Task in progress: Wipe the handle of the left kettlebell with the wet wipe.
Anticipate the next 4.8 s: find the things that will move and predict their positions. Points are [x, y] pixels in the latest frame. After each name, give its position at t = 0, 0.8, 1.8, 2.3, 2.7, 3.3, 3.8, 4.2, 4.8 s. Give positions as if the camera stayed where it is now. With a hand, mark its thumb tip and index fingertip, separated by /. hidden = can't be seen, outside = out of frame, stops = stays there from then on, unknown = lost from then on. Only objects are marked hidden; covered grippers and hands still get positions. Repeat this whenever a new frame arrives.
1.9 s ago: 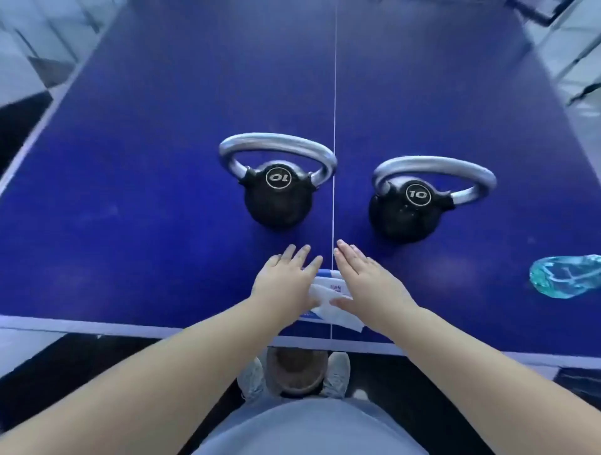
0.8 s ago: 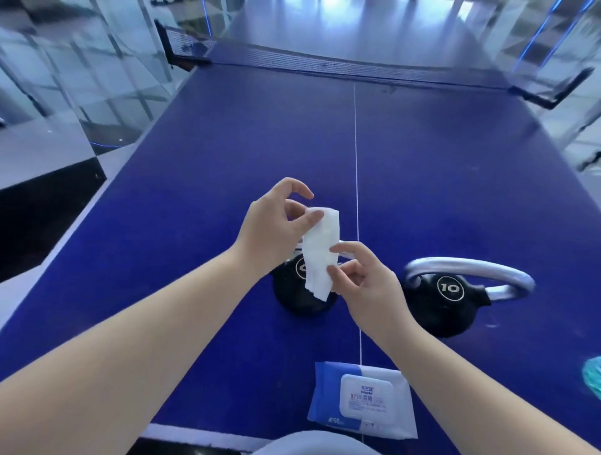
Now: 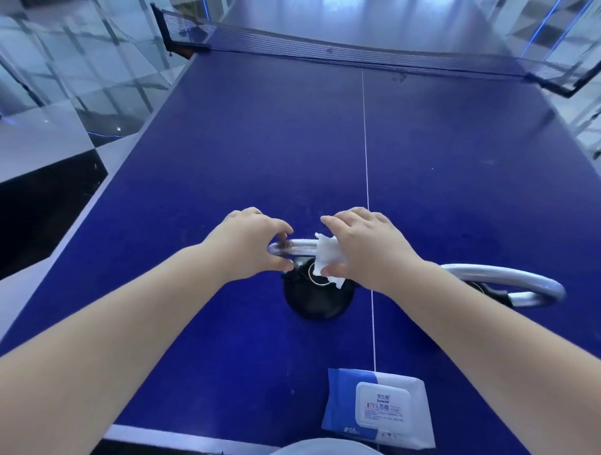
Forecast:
white wet wipe: [328, 257] [348, 253] [376, 276] [376, 265] [359, 253] [319, 249] [343, 252] [373, 263] [373, 273]
left hand: [296, 263]/[293, 231] [294, 258]/[286, 244] [296, 257]/[287, 242] [293, 256]/[285, 241] stops
right hand: [319, 268]/[323, 223] [352, 254]/[366, 255] [353, 269]/[358, 276] [365, 266]/[376, 274] [373, 260]/[373, 261] [352, 260]/[338, 254] [363, 257]/[358, 258] [365, 267]/[369, 275] [353, 270]/[359, 277]

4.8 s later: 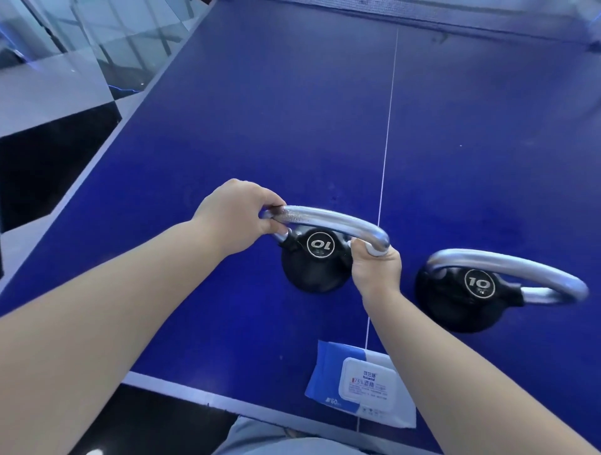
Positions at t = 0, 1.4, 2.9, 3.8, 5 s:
white wet wipe: [375, 250] [329, 225] [272, 220] [276, 213] [345, 226]
left hand: [290, 225]/[283, 213] [296, 228]/[293, 190] [280, 224]/[282, 232] [280, 224]/[282, 222] [302, 233]/[313, 238]
right hand: [354, 245]/[359, 254] [318, 252]/[340, 176] [359, 244]/[354, 240] [363, 240]/[351, 237] [366, 242]/[358, 235]

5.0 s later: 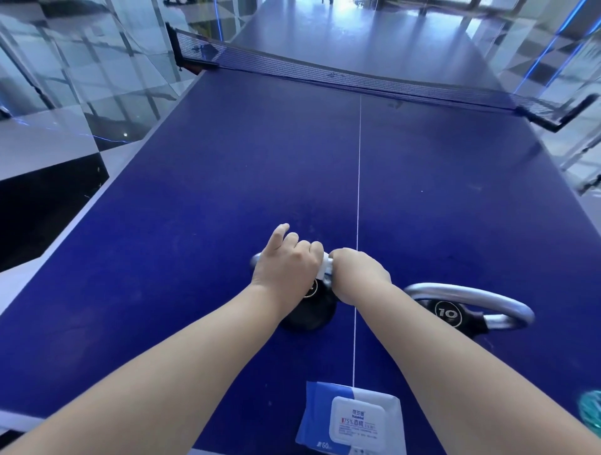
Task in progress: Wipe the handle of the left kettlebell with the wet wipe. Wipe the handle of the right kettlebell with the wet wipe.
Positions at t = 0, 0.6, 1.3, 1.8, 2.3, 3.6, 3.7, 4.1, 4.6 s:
white wet wipe: [325, 266] [268, 260] [262, 272] [266, 259] [311, 261] [332, 260] [349, 257] [461, 288] [498, 299]
left hand: [287, 275]/[297, 279] [266, 260]/[267, 264] [275, 264]/[272, 251] [269, 269]/[267, 268] [284, 256]/[286, 258] [324, 259]/[322, 255] [340, 258]/[340, 254] [449, 294]/[460, 281] [493, 308]/[491, 289]
right hand: [345, 281]/[338, 274] [336, 279]/[335, 272] [340, 280]/[333, 271] [335, 278]/[333, 270] [335, 277]/[334, 271] [338, 252]/[335, 253] [357, 248]/[354, 248] [476, 291]/[471, 276] [515, 306]/[505, 286]

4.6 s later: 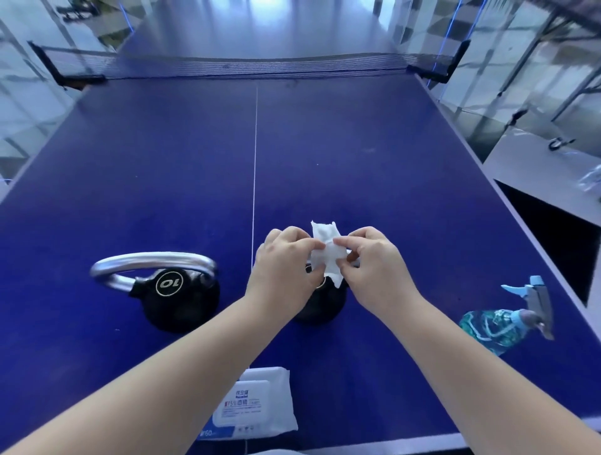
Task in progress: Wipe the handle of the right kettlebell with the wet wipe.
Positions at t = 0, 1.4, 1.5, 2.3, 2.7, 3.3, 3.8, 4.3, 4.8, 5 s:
white wet wipe: [329, 251] [335, 256] [339, 257] [362, 275] [363, 273] [361, 260] [322, 256] [319, 257] [352, 257] [360, 258]
left hand: [321, 261]/[322, 244] [297, 259]/[290, 256] [298, 259]/[287, 260] [298, 262]/[285, 264] [297, 262]/[285, 263] [295, 262]/[289, 259] stops
right hand: [342, 255]/[336, 238] [342, 264]/[353, 261] [342, 258]/[354, 260] [341, 269]/[343, 277] [345, 270]/[351, 281] [354, 268]/[363, 266] [354, 284]/[332, 265] [352, 274]/[334, 264] [356, 251]/[365, 260] [356, 251]/[366, 270]

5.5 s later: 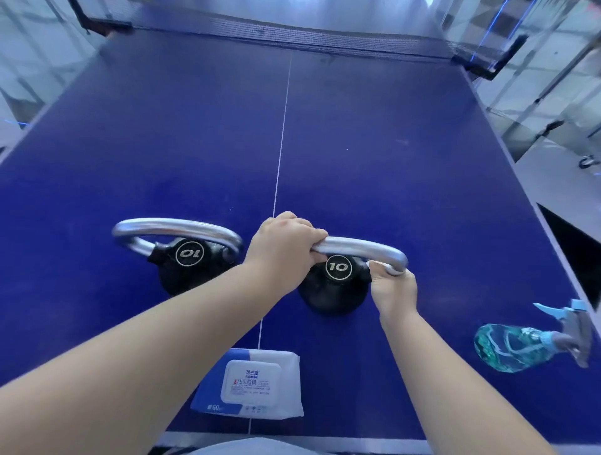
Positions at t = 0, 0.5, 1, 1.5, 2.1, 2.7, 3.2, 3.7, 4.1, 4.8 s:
white wet wipe: [393, 270] [393, 270] [395, 259] [347, 244] [342, 247] [339, 248] [337, 249] [304, 248] [294, 259] [295, 253]
left hand: [327, 248]/[320, 245] [329, 249]/[319, 247] [328, 251]/[315, 248] [328, 251]/[321, 245] [326, 255]/[318, 245] [343, 253]/[350, 241] [316, 245]/[319, 242] [299, 249]/[292, 250] [279, 277]/[290, 267] [296, 251]/[292, 261]
right hand: [373, 267]/[377, 278] [376, 265]/[385, 278] [386, 263]/[391, 270] [367, 272]/[358, 257] [350, 257]/[352, 215] [385, 273]/[385, 266] [360, 263]/[376, 264] [362, 262]/[377, 264] stops

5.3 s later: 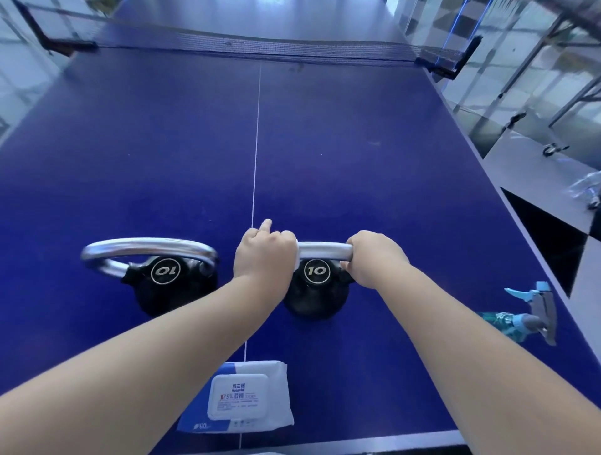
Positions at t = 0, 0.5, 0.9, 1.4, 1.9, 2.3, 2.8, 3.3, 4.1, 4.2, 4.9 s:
white wet wipe: [297, 255] [317, 254] [334, 254] [294, 254] [271, 264] [272, 267] [273, 261] [308, 253] [325, 253] stops
left hand: [269, 255]/[281, 248] [310, 251]/[317, 246] [306, 246]/[311, 250] [283, 259]/[281, 259] [264, 280]/[275, 284] [279, 265]/[276, 275] [277, 255]/[269, 262] [278, 258]/[294, 251] [300, 255]/[306, 211] [307, 258]/[303, 225] [304, 249]/[308, 247]
right hand: [348, 261]/[352, 261] [353, 263]/[356, 265] [356, 264]/[357, 264] [352, 262]/[355, 262] [353, 262]/[355, 262] [357, 263]/[355, 262] [355, 262]/[354, 261] [359, 265]/[354, 260] [345, 262]/[352, 254] [346, 267]/[345, 253] [335, 258]/[333, 255]

